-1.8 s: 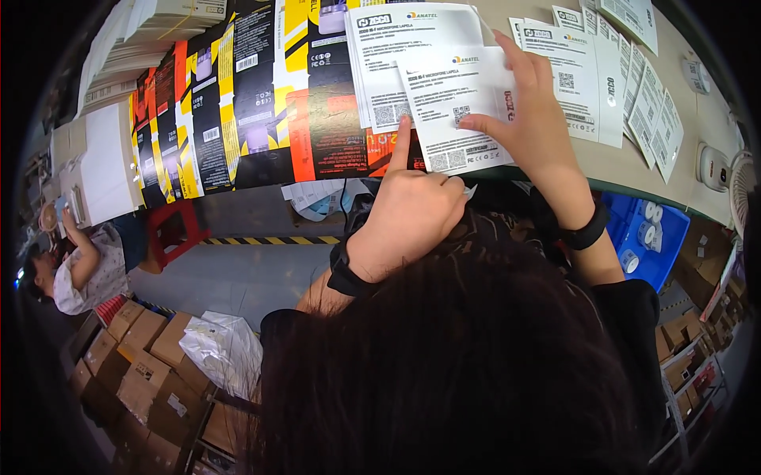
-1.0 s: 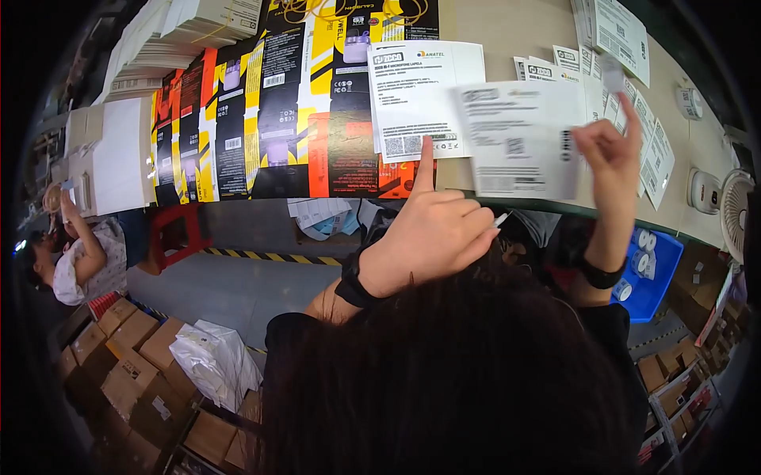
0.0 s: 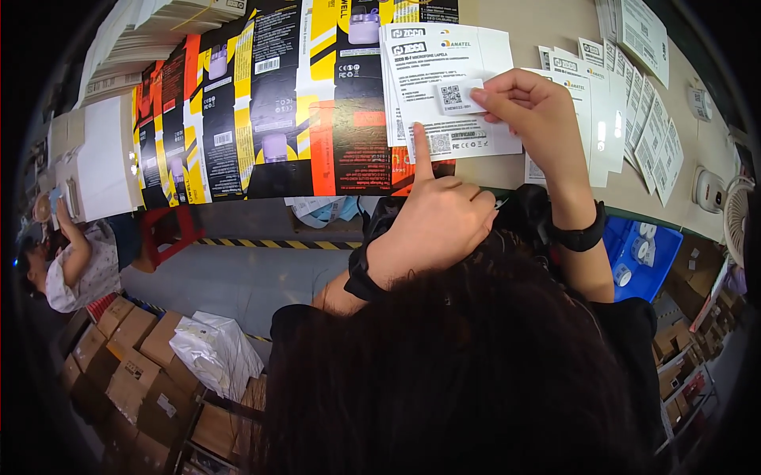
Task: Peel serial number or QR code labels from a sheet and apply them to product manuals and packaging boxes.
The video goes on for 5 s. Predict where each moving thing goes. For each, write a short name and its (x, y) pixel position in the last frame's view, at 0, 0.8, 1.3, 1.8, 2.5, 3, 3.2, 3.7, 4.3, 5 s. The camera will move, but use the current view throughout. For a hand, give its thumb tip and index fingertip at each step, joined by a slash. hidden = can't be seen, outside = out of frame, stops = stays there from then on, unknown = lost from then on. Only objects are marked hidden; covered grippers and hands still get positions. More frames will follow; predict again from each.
white printed flat box: (458, 97) (458, 97) (458, 97) (458, 97) (458, 97) (458, 97) (454, 97) (540, 86) (576, 108) (576, 108)
QR label backing strip: hidden hidden hidden hidden hidden hidden hidden (491, 219) (501, 188) (496, 188)
QR code sticker: (460, 96) (457, 100) (458, 98) (460, 99) (457, 98) (452, 98) (449, 98) (536, 89) (599, 128) hidden
left hand: (488, 214)/(473, 211) (485, 212)/(469, 210) (481, 210)/(463, 217) (482, 209)/(465, 217) (478, 207)/(463, 214) (477, 204)/(461, 206) (473, 206)/(457, 208) (479, 223)/(462, 225) (494, 183)/(477, 180) (494, 144)/(485, 144)
right hand: (475, 94)/(480, 94) (472, 98)/(478, 98) (473, 95)/(481, 102) (472, 94)/(480, 101) (456, 100)/(492, 101) (480, 118)/(524, 115) (502, 132)/(538, 132) (589, 128)/(595, 145) (515, 192)/(509, 177) (526, 146)/(534, 136)

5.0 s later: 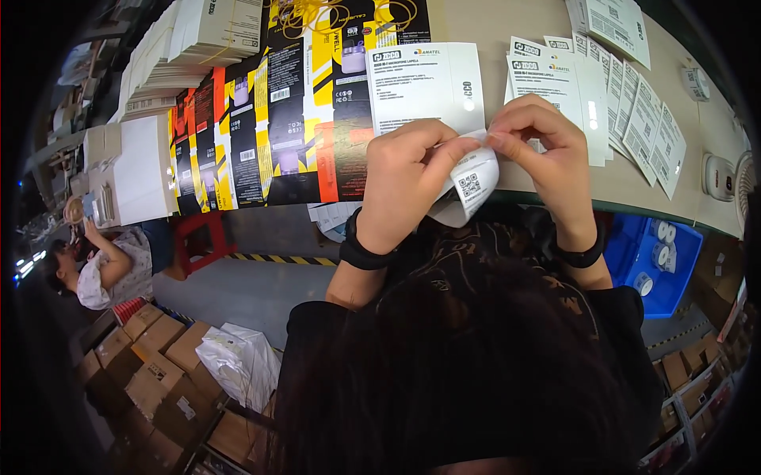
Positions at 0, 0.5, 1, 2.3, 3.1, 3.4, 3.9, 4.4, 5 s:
white printed flat box: (428, 95) (428, 95) (428, 95) (428, 95) (428, 95) (428, 95) (428, 95) (437, 99) (546, 62)
QR label backing strip: (467, 184) (472, 165) (456, 175) (470, 206) (469, 204) (469, 204) (470, 205) (467, 205) (473, 209)
QR code sticker: (478, 140) (496, 117) (476, 62) (447, 43) (448, 33) (445, 35) (461, 31) (477, 27) (525, 70)
QR code sticker: (472, 185) (485, 152) (463, 142) (441, 102) (442, 104) (442, 104) (439, 105) (440, 105) hidden
left hand: (462, 145)/(454, 146) (482, 160)/(466, 157) (463, 129)/(448, 123) (460, 203)/(446, 202) (459, 204)/(446, 200) unknown
right hand: (491, 143)/(498, 134) (505, 125)/(510, 103) (480, 155)/(491, 80) (454, 99)/(463, 52) (455, 100)/(463, 46) (453, 102)/(461, 47) (458, 88)/(456, 30) (498, 105)/(494, 45) (548, 70)/(553, 39)

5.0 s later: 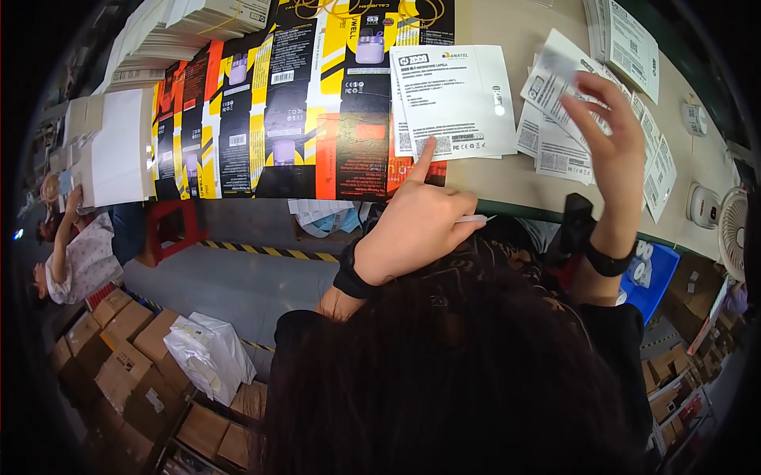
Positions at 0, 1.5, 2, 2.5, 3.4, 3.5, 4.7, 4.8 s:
QR label backing strip: (476, 220) (471, 220) (473, 218) (474, 219) (475, 219) (475, 219) (460, 192) (459, 203)
QR code sticker: (547, 90) (456, 104) (453, 105) (454, 105) (456, 106) (457, 106) (455, 108) (447, 105)
left hand: (476, 224)/(459, 218) (476, 224)/(455, 219) (476, 223)/(455, 219) (475, 223)/(455, 219) (475, 224)/(454, 217) (475, 223)/(455, 217) (462, 187)/(442, 185) (456, 188)/(437, 189)
right hand: (570, 95)/(581, 66) (471, 105)/(476, 105) (470, 105)/(473, 107) (470, 106)/(475, 109) (474, 107)/(476, 109) (474, 107)/(477, 110) (458, 109)/(487, 94) (456, 103)/(481, 85)

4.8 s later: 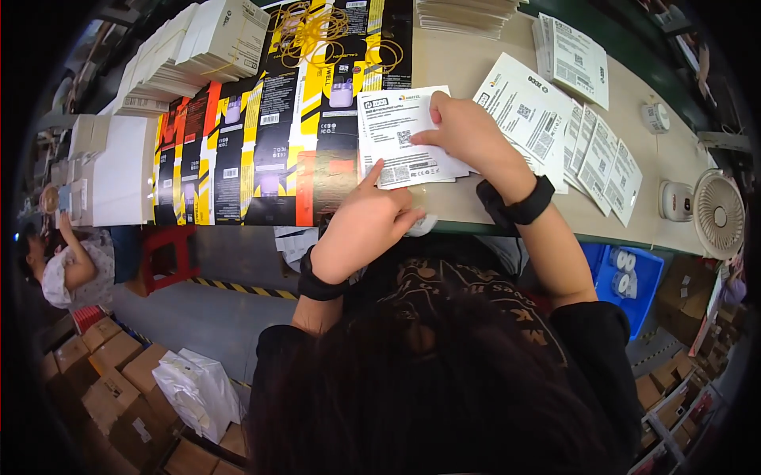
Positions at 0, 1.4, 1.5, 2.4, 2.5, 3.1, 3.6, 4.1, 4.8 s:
white printed flat box: (413, 138) (500, 92) (491, 96) (567, 110) (572, 123) (587, 149) hidden hidden hidden
batch of labelled white flat boxes: (567, 145) (567, 145) (567, 145) (567, 145) (567, 145) (563, 149) (566, 149) (561, 149) (575, 158)
QR label backing strip: (422, 224) (409, 372) (402, 367) (429, 344) (433, 340) (453, 178) (504, 186) (511, 197) (509, 230)
QR code sticker: (409, 139) (500, 99) (489, 100) (562, 105) (569, 119) (584, 146) hidden hidden hidden
left hand: (419, 212)/(402, 213) (315, 324)/(287, 319) (347, 376)/(323, 382) unknown
right hand: (419, 137)/(440, 119) (539, 80)/(544, 82) (523, 77)/(530, 80) (597, 122)/(596, 126) (601, 142)/(599, 144) (632, 194)/(646, 190) (571, 172)/(600, 147) (558, 167)/(596, 142) (592, 183)/(640, 159)

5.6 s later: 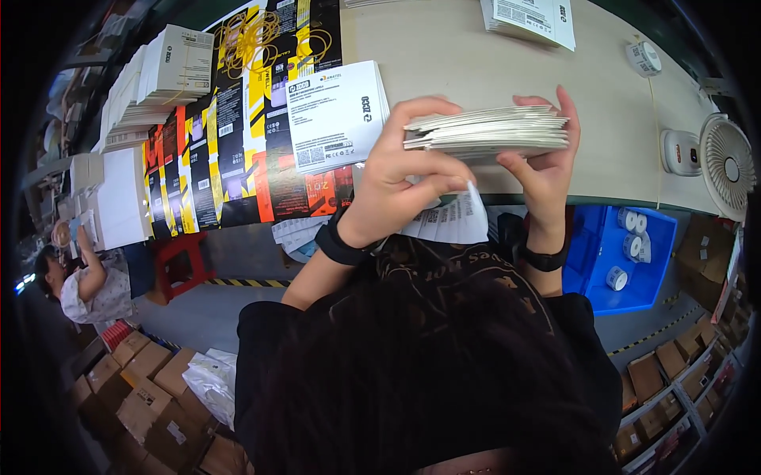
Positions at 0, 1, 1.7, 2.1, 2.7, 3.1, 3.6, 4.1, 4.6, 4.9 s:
batch of labelled white flat boxes: (487, 131) (477, 137) (478, 116) (478, 127) outside outside outside stops
QR label backing strip: (455, 216) (449, 209) (437, 200) (457, 213) (424, 214) (392, 187) (389, 166) (385, 183) (404, 184) (385, 175)
QR code sticker: hidden hidden hidden hidden hidden hidden (390, 139) (380, 155) (406, 130) (400, 55)
QR code sticker: hidden hidden hidden hidden hidden hidden hidden hidden (411, 162) (391, 155)
left hand: (456, 185)/(464, 178) (453, 183)/(455, 175) (432, 172)/(426, 167) (457, 196)/(455, 191) (404, 179)/(405, 182) (364, 159)/(361, 165) (359, 134)/(348, 131) (379, 156)/(377, 126) (401, 161)/(388, 143) (390, 152)/(379, 138)
right hand: (493, 161)/(558, 90) (471, 158)/(507, 105) (478, 152)/(512, 99) (481, 151)/(522, 109) outside outside (397, 186)/(391, 168) (401, 177)/(403, 166) (428, 132)/(428, 114) (412, 140)/(420, 76)

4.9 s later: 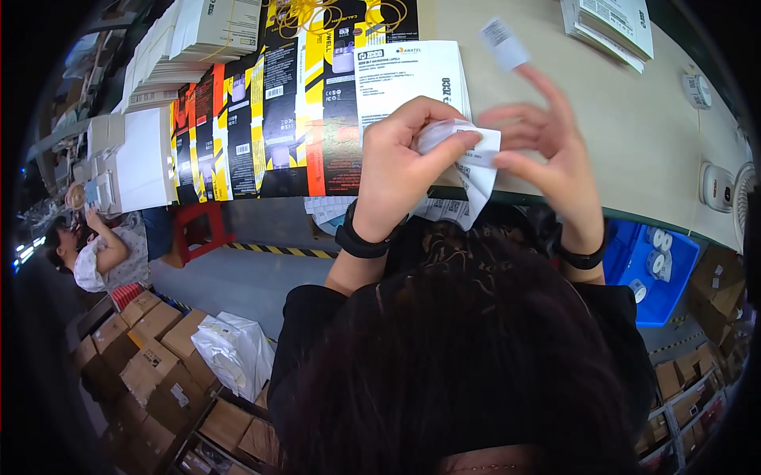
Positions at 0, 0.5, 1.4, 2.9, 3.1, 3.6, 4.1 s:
QR label backing strip: (470, 166) (478, 183) (436, 180) (486, 226) (485, 229) (484, 228) (475, 220)
QR code sticker: (504, 44) (497, 63) (581, 35) (575, 81) (573, 82) (568, 78) (567, 79)
QR code sticker: (478, 146) (474, 148) (538, 93) (531, 134) stops
stack of unlabelled white flat boxes: (410, 89) (410, 89) (410, 89) (462, 99) stops
left hand: (477, 143)/(463, 125) (468, 148)/(470, 136) (396, 126)/(393, 128) (485, 206)/(484, 195) (484, 207)/(484, 197) (483, 207)/(482, 198) (472, 195)/(469, 187)
right hand: (505, 136)/(519, 71) (491, 152)/(509, 81) (560, 97)/(587, 55) (547, 135)/(575, 101) (545, 135)/(574, 100) (536, 134)/(571, 96) (546, 137)/(574, 102)

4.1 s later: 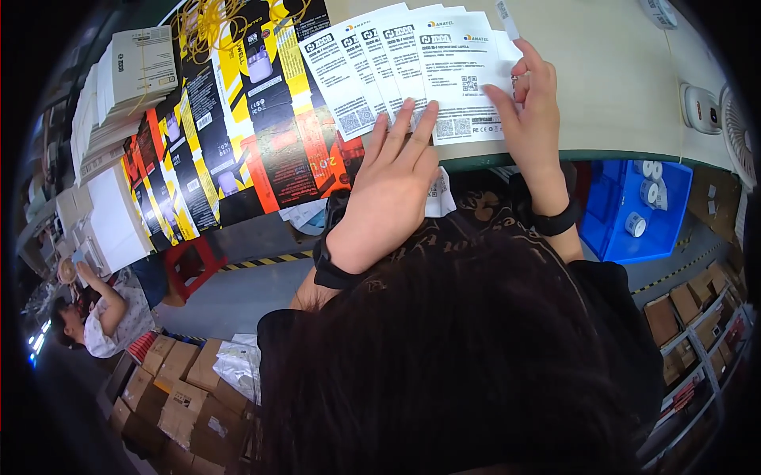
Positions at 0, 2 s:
QR code sticker: (507, 18) (453, 73)
white printed flat box: (476, 87) (537, 79)
right hand: (499, 87)/(521, 42) (464, 71)/(474, 69)

